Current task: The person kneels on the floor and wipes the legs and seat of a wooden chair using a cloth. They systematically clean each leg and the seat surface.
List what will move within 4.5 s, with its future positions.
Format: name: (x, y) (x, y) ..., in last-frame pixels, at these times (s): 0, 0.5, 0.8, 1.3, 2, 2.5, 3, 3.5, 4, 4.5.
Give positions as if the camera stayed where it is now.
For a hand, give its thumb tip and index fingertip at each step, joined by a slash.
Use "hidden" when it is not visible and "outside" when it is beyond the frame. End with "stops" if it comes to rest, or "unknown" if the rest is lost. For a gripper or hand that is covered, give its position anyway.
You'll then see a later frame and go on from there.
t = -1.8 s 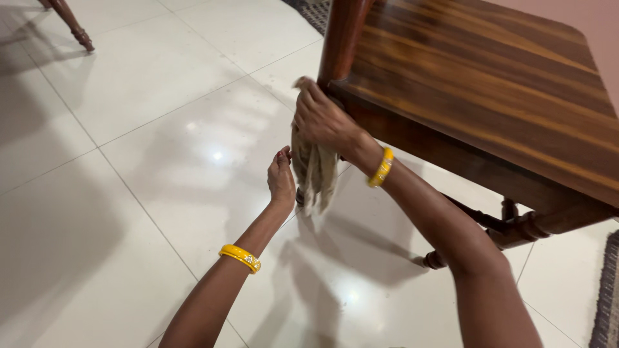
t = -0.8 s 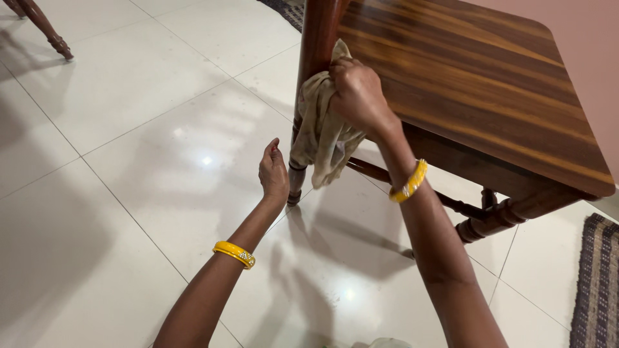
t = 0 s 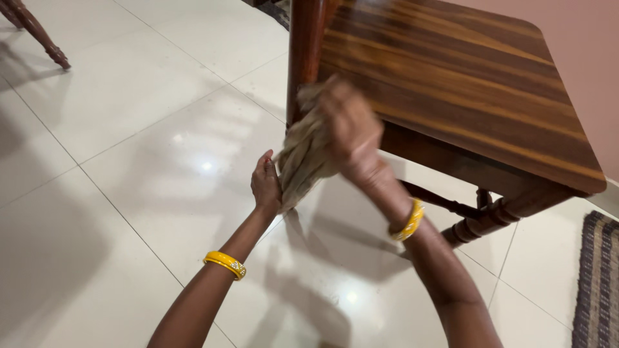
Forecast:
beige cleaning cloth: (305, 150) (321, 139) (310, 218) (308, 212) (313, 188) (325, 203) (308, 222) (304, 239) (295, 241) (302, 250)
left hand: (267, 158)/(270, 150) (274, 171)/(275, 167) (283, 195)/(281, 194) (302, 259)/(283, 225) (302, 261)/(284, 225) (304, 264)/(287, 227) (301, 265)/(285, 248) (300, 280)/(280, 247) (300, 275)/(282, 241) (299, 278)/(284, 240)
right hand: (325, 111)/(322, 94) (318, 151)/(320, 135) (319, 175)/(309, 167) (315, 179)/(318, 171) (341, 162)/(330, 152) (336, 169)/(333, 153) (336, 204)/(330, 189) (326, 203)/(316, 200) (312, 236)/(309, 221) (313, 236)/(317, 228)

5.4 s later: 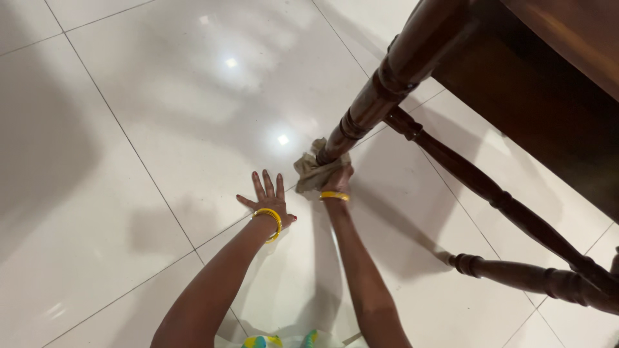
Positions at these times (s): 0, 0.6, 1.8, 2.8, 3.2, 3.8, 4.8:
beige cleaning cloth: (314, 171) (306, 173) (312, 169) (323, 158) (299, 131) (277, 117) (296, 130)
left hand: (295, 219)/(278, 176) (292, 215)/(274, 174) (287, 212)/(270, 172) (277, 201)/(265, 161) (267, 196)/(271, 165) (253, 183)/(256, 152) (265, 156)/(262, 147)
right hand: (346, 158)/(334, 149) (321, 169)/(321, 157) (353, 157)/(351, 141) (339, 149)/(337, 140) (334, 68)/(311, 67) (298, 109)/(300, 85) (303, 97)/(297, 85)

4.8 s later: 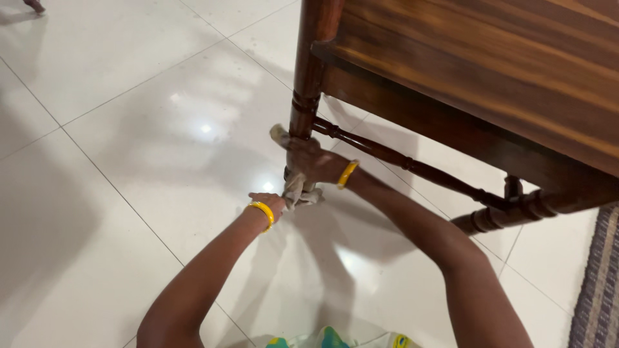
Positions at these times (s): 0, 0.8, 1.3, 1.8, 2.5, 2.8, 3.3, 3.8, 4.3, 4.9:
beige cleaning cloth: (298, 186) (304, 166) (316, 154) (299, 148) (272, 173) (287, 173) (299, 170) (386, 192) (425, 205) (417, 216)
left hand: (278, 211)/(276, 203) (285, 114)/(299, 121) (286, 118)/(289, 117) (280, 133)/(266, 110) (243, 129)/(245, 118) (248, 137)/(245, 123) (257, 124)/(259, 117) (266, 121)/(262, 115) (356, 177)/(353, 137) (363, 171)/(352, 157)
right hand: (302, 158)/(295, 149) (294, 126)/(298, 113) (342, 132)/(332, 111) (309, 100)/(302, 103) (292, 147)/(277, 125) (273, 125)/(267, 117) (308, 146)/(294, 119) (420, 166)/(407, 140) (440, 182)/(444, 155) (435, 197)/(430, 172)

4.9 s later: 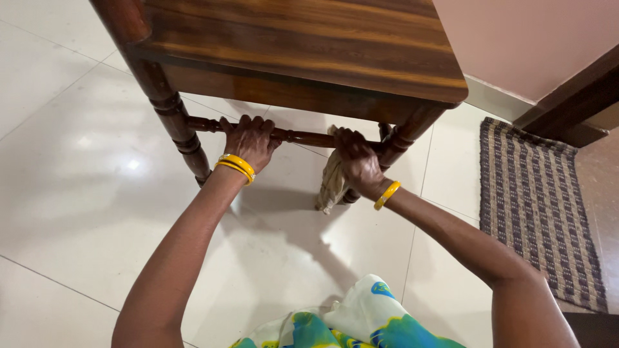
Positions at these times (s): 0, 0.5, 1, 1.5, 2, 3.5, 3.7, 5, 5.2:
beige cleaning cloth: (333, 176) (315, 185) (339, 174) (318, 148) (224, 150) (130, 100) (204, 125) (207, 146) (250, 156)
left hand: (278, 141)/(267, 130) (267, 153)/(267, 112) (271, 152)/(271, 113) (275, 157)/(277, 115) (252, 156)/(254, 135) (172, 83)/(147, 46) (195, 86)/(159, 45) (151, 83)/(132, 52) (157, 79)/(140, 48)
right hand: (347, 156)/(337, 133) (332, 148)/(322, 130) (358, 159)/(352, 131) (329, 149)/(324, 124) (221, 114)/(200, 86) (230, 76)/(205, 48) (293, 89)/(285, 68) (254, 133)/(237, 112) (309, 139)/(297, 117)

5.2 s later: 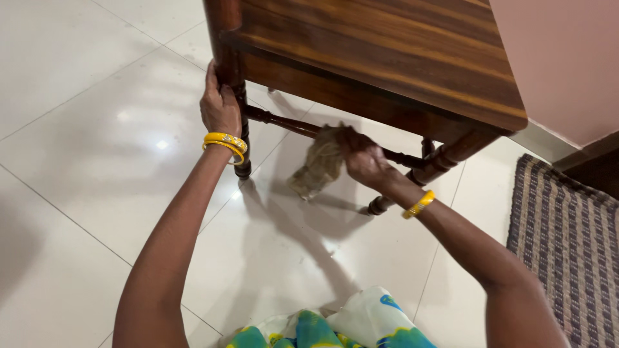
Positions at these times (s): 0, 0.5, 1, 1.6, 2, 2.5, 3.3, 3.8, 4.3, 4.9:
beige cleaning cloth: (319, 162) (352, 180) (299, 167) (473, 191) (348, 203) stops
wooden chair with striped seat: (368, 58) (368, 58) (368, 58) (368, 58) (368, 58) (368, 58) (255, 40) (156, 59) (136, 61) (162, 60)
left hand: (224, 86)/(213, 58) (260, 101)/(207, 74) (272, 121)/(222, 90) (301, 112)/(283, 110) (320, 132)/(340, 121) (324, 112)/(353, 104) (244, 91)/(250, 102) (3, 125)/(39, 119) outside (157, 158)/(189, 150)
right hand: (356, 146)/(347, 125) (349, 157)/(356, 140) (321, 158)/(313, 139) (483, 116)/(476, 109) (450, 94)/(438, 92) (428, 94)/(415, 93) (345, 112)/(326, 114) (182, 154)/(156, 164) (186, 142)/(171, 150) (295, 62)/(280, 73)

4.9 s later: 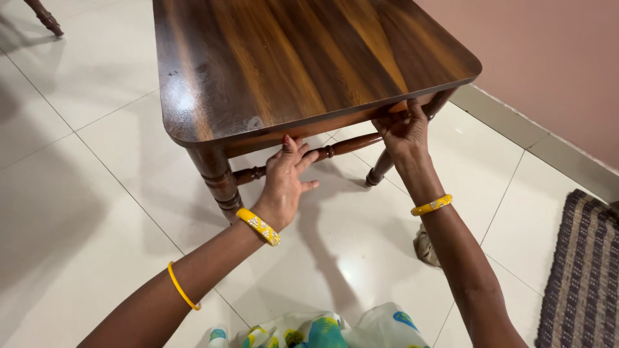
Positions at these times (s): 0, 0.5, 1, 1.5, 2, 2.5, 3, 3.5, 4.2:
beige cleaning cloth: (426, 246) (426, 246) (426, 246) (426, 246) (443, 248) (399, 194) (333, 110) (362, 40) (358, 159)
wooden chair with striped seat: (305, 63) (295, 52) (280, 45) (199, 50) (199, 50) (199, 50) (199, 50) (199, 50) (188, 32)
left hand: (284, 141)/(298, 143) (237, 125)/(258, 120) (140, 74)/(182, 80) (163, 69)/(93, 49) (351, 142)/(359, 106) (382, 150)/(380, 132) (307, 163)/(314, 123) (213, 181)/(145, 138) (192, 99)/(209, 103)
right hand: (416, 93)/(396, 98) (397, 108)/(390, 108) (339, 126)/(325, 128) (393, 142)/(380, 139) (433, 232)/(447, 232) (421, 170)/(420, 171) (371, 110)/(354, 77) (371, 64)/(356, 56) (381, 81)/(365, 78)

